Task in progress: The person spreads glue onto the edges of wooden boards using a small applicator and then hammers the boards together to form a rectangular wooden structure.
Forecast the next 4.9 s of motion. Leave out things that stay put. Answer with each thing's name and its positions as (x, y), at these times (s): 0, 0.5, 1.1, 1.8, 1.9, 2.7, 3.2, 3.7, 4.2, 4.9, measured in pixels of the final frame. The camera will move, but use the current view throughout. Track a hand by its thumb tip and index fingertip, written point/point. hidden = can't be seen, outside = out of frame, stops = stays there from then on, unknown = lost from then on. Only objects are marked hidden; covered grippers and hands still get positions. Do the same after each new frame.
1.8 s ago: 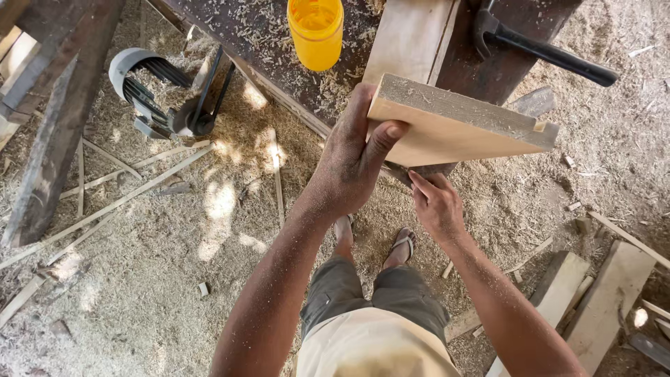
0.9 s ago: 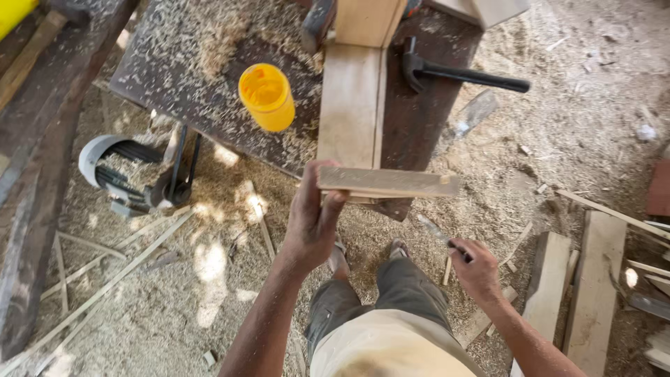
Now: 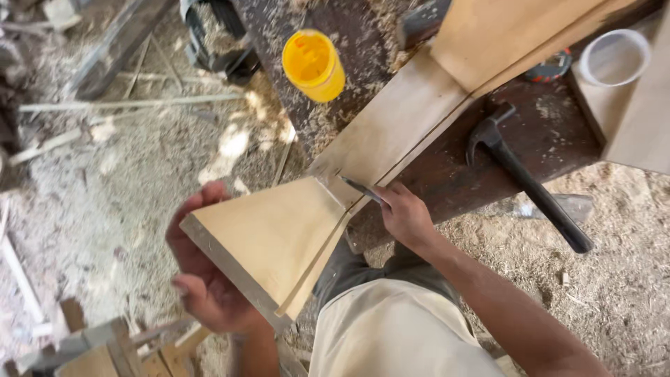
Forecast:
U-shaped wooden board assembly: (389, 131) (383, 135) (376, 134) (366, 147) (366, 154) (373, 173) (445, 205) (386, 223) (377, 143) (398, 144)
thin dark applicator knife: (363, 191) (328, 188) (344, 198) (363, 209) (381, 204) (566, 95) (579, 181) (600, 329) (475, 216) hidden
left hand: (175, 281)/(198, 207) (215, 263)/(216, 212) (208, 272)/(212, 218) (214, 274)/(215, 221) (220, 276)/(223, 220) (237, 291)/(218, 244) (279, 354)/(259, 322) (303, 295)/(300, 261) (297, 282)/(290, 265) (291, 278)/(281, 268)
right hand: (383, 203)/(373, 187) (358, 201)/(343, 191) (391, 216)/(370, 205) (385, 213)/(370, 205) (402, 210)/(391, 203) (495, 91)/(523, 98) (615, 107)/(667, 84) (517, 247)/(548, 249) (509, 244)/(496, 219) (395, 220)/(391, 173)

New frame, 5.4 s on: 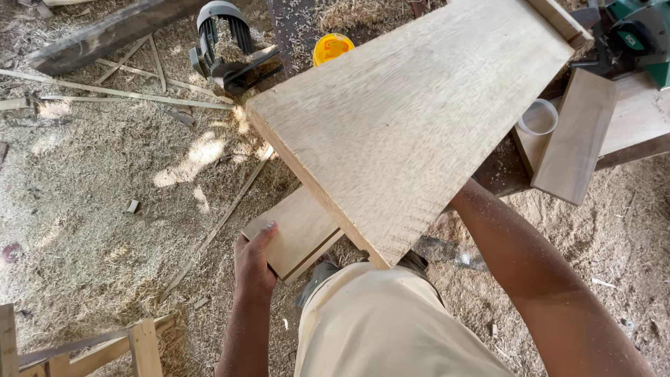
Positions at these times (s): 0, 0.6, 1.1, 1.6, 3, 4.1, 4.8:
U-shaped wooden board assembly: (403, 131) (403, 137) (399, 144) (389, 151) (375, 149) (378, 131) (425, 129)
left hand: (272, 225)/(266, 221) (270, 224)/(262, 220) (267, 222)/(260, 220) (267, 220)/(259, 220) (283, 222)/(273, 217) (281, 237)/(265, 234) (265, 230)/(243, 206)
right hand: (382, 148)/(389, 115) (389, 149)/(395, 118) (399, 177)/(402, 150) (415, 184)/(413, 162) (411, 181)/(421, 164) (446, 194)/(441, 185) (424, 209)/(416, 193)

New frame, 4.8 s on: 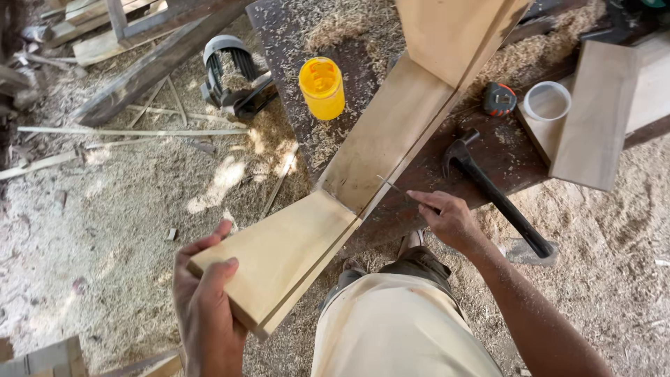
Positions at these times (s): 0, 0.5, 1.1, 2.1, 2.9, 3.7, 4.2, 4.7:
U-shaped wooden board assembly: (387, 136) (364, 142) (348, 164) (344, 168) (343, 163) (345, 161) (357, 160) (357, 160)
thin dark applicator knife: (403, 193) (378, 201) (326, 218) (328, 231) (327, 209) (334, 210) (400, 228) (437, 223)
left hand: (233, 264)/(213, 242) (210, 255)/(191, 231) (235, 222)/(219, 203) (235, 210)/(223, 192) (226, 201)/(216, 182) (225, 199)/(218, 181) (200, 221)/(170, 195) (338, 143)/(288, 137)
right hand: (421, 208)/(411, 192) (395, 214)/(384, 200) (347, 224)/(336, 219) (348, 238)/(337, 228) (351, 204)/(329, 203) (357, 198)/(332, 204) (428, 234)/(414, 229) (463, 239)/(448, 230)

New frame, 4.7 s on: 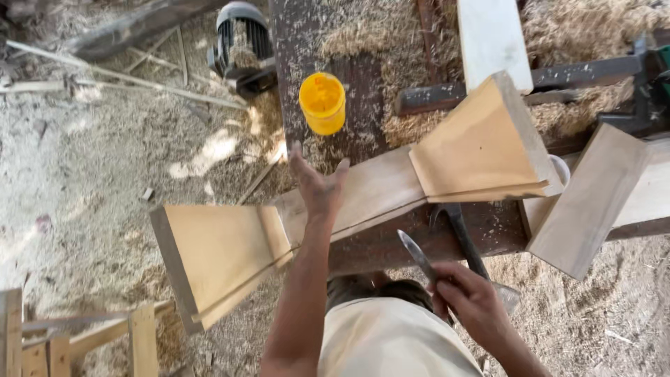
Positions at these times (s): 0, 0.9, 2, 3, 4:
thin dark applicator knife: (421, 262) (445, 243) (422, 252) (412, 188) (414, 193)
yellow glue jar: (322, 103) (350, 184) (363, 215) (334, 116) (353, 103)
left hand: (343, 158)/(294, 140) (376, 201)/(332, 168) (382, 230)/(344, 188) (359, 127)/(311, 106) (445, 119)/(432, 80)
right hand: (441, 284)/(430, 271) (464, 283)/(465, 248) (453, 278)/(448, 260) (412, 211)/(419, 204) (414, 199)/(416, 195)

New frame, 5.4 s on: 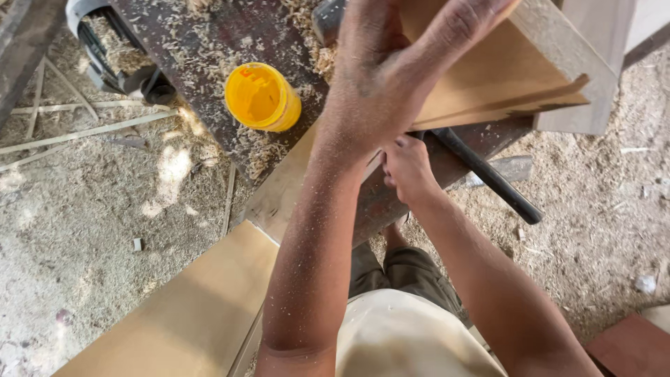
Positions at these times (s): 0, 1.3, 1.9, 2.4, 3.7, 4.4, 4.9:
U-shaped wooden board assembly: (298, 183) (284, 181) (283, 181) (283, 177) (281, 178) (293, 179) (382, 179)
thin dark applicator knife: hidden (397, 151) hidden hidden hidden (389, 182) (424, 177)
black claw hammer: (479, 170) (479, 170) (479, 170) (479, 170) (479, 170) (479, 170) (503, 169)
left hand: (480, 12)/outside (458, 23)/(458, 2) (458, 27)/(455, 27) (462, 16)/(452, 42) (462, 20)/(444, 51) (469, 21)/(459, 7) (467, 10)/outside
right hand: (381, 142)/(380, 147) (399, 151)/(396, 157) (393, 153)/(386, 144) (399, 154)/(397, 136) (366, 146)/(372, 147) (410, 203)/(410, 197) (451, 156)/(465, 152)

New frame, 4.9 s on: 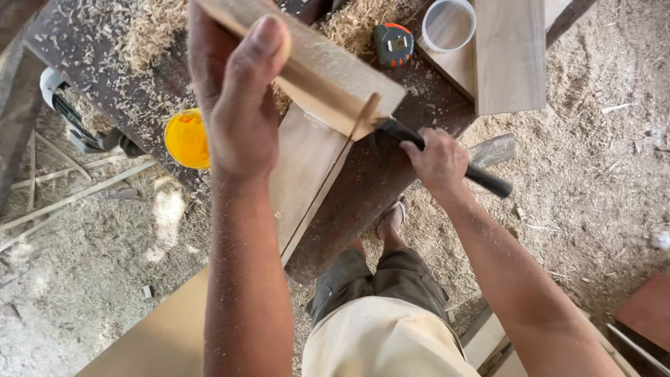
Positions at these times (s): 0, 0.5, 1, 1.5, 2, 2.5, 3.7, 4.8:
U-shaped wooden board assembly: (304, 183) (281, 178) (277, 189) (273, 187) (276, 181) (281, 174) (265, 157) (256, 119)
thin dark applicator knife: (378, 170) (410, 159) (317, 155) (328, 148) (350, 168) (358, 156) (360, 162) (349, 166)
black claw hammer: (434, 150) (438, 125) stops
left hand: (271, 32)/(266, 20) (266, 37)/(270, 13) (270, 43)/(278, 28) (271, 43)/(275, 30) (268, 39)/(273, 30) (262, 33)/(268, 25) (268, 32)/(268, 29) (272, 19)/(265, 8)
right hand: (405, 144)/(420, 138) (424, 184)/(424, 162) (322, 173)/(319, 155) (335, 162)/(333, 150) (353, 180)/(353, 165) (368, 175)/(366, 157) (361, 174)/(365, 157) (348, 184)/(354, 168)

